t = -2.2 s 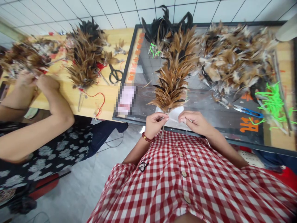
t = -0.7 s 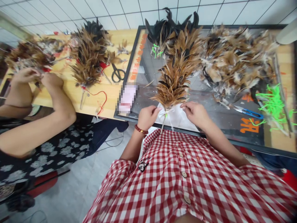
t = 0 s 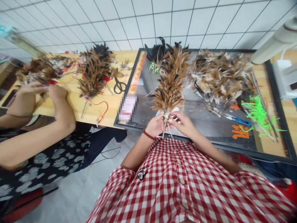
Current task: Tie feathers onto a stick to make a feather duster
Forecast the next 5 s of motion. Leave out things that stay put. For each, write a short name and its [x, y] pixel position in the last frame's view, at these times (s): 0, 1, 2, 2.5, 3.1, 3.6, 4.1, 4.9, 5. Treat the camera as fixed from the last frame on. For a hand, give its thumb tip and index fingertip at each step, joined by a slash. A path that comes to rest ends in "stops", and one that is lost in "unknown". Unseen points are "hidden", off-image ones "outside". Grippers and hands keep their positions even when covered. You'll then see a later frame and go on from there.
brown feather duster with black tip: [172, 81] [161, 14] [172, 43] [172, 21] [187, 44] [188, 38] [188, 41] [182, 37] [179, 39]
blue thread snips: [238, 120] [238, 118] [168, 76] [170, 66] outside outside outside [188, 22] outside
left hand: [167, 111]/[169, 117] [159, 103]/[155, 108] [166, 98]/[165, 105] [165, 98]/[162, 100] [166, 102]/[165, 98] [162, 102]/[160, 97] [163, 101]/[160, 96] [166, 104]/[162, 107] [166, 101]/[162, 106]
right hand: [169, 120]/[169, 115] [236, 122]/[233, 117] [165, 86]/[164, 81] [183, 75]/[177, 68] [199, 27]/[196, 13] outside [205, 17]/[204, 5] [188, 35]/[191, 28] [201, 15]/[203, 13]

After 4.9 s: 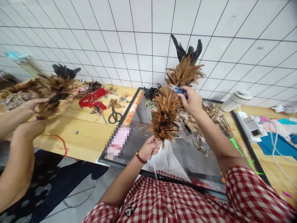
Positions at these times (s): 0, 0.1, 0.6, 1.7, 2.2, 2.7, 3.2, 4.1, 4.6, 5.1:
brown feather duster with black tip: [174, 93] [172, 94] [172, 70] [174, 49] [189, 65] [196, 64] [195, 53] [201, 66] [185, 62] [202, 60]
blue thread snips: [178, 90] [185, 79] [167, 115] [175, 93] [207, 57] [204, 52] [177, 103] [198, 64] [181, 110] [249, 37]
left hand: [160, 142]/[155, 143] [160, 140]/[156, 142] [168, 114]/[169, 122] [161, 93]/[171, 103] [172, 102]/[172, 111] [175, 104]/[173, 111] [172, 106]/[177, 112] [175, 110]/[178, 117] [173, 109]/[175, 116] [179, 107]/[176, 107]
right hand: [178, 93]/[180, 88] [186, 84]/[187, 81] [172, 116]/[169, 110] [177, 98]/[174, 91] [203, 66]/[202, 61] [206, 54]/[208, 50] [177, 106]/[177, 100] [201, 69]/[205, 60] [182, 113]/[183, 108] [243, 54]/[242, 43]

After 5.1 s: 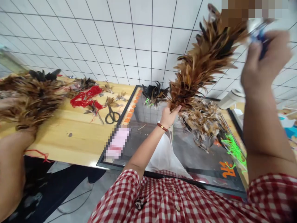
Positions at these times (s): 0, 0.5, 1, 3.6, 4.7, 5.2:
brown feather duster with black tip: [207, 56] [206, 48] [199, 53] [195, 50] [212, 55] [198, 65]
blue thread snips: [258, 32] [246, 25] [222, 44] [212, 54] hidden [186, 104]
left hand: [181, 105]/[177, 105] [171, 108]/[168, 98] [173, 102]/[168, 105] [179, 105]/[173, 102] [177, 107]/[172, 104] [178, 105]/[177, 109]
right hand: [252, 50]/[249, 39] [238, 35]/[242, 31] [218, 53]/[223, 43] [218, 55]/[212, 67] unknown

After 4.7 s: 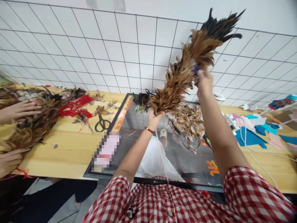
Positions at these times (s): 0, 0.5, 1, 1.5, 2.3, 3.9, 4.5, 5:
brown feather duster with black tip: [188, 68] [178, 76] [181, 73] [177, 70] [173, 65] [177, 80] [179, 78] [179, 72]
blue thread snips: hidden [172, 110] [188, 87] [221, 45] [166, 96] [167, 89] [161, 100] [173, 101]
left hand: [165, 112]/[160, 111] [165, 111]/[164, 115] [165, 112]/[168, 116] [160, 110]/[163, 113] [162, 107]/[158, 112] [147, 113]/[150, 102] [158, 110]/[156, 107] [162, 109]/[155, 110]

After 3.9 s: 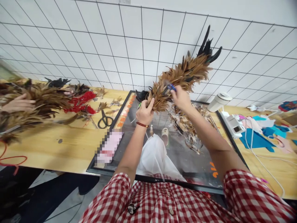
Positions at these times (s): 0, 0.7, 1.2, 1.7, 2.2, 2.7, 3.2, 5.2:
brown feather duster with black tip: [181, 77] [183, 74] [185, 68] [186, 65] [182, 66] [177, 64] [174, 64] [183, 62]
blue thread snips: [170, 87] [164, 98] [176, 99] [222, 55] [172, 107] [179, 106] [166, 102] [189, 92]
left hand: [149, 110]/[152, 99] [161, 108]/[159, 104] [165, 107]/[158, 108] [165, 107]/[157, 109] [164, 107]/[163, 111] [162, 106]/[167, 112] [166, 109]/[167, 113] [171, 113]/[168, 112]
right hand: [172, 90]/[174, 89] [167, 96]/[168, 95] [174, 101]/[177, 95] [212, 65]/[218, 60] [174, 107]/[175, 104] [179, 108]/[181, 99] [168, 105]/[169, 99] [194, 95]/[191, 89]

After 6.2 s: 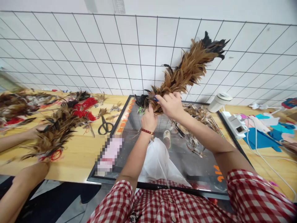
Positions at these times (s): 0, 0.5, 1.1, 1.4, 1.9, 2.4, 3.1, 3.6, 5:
brown feather duster with black tip: [187, 71] [181, 73] [183, 73] [184, 76] [185, 72] [192, 77] [186, 71] [195, 69] [183, 68]
blue thread snips: [155, 99] [184, 76] [231, 48] [162, 109] [183, 96] [186, 86] [190, 75] [166, 104] [166, 111]
left hand: [154, 114]/[150, 104] [152, 114]/[148, 103] [152, 114]/[148, 104] [165, 114]/[164, 114] [170, 113]/[164, 119] [172, 115]/[166, 122] [172, 113]/[167, 123] [159, 116]/[157, 106] [169, 114]/[164, 115]
right hand: [158, 102]/[155, 96] [187, 82]/[187, 74] [230, 51]/[231, 48] [166, 111]/[161, 108] [188, 100]/[184, 92] unknown

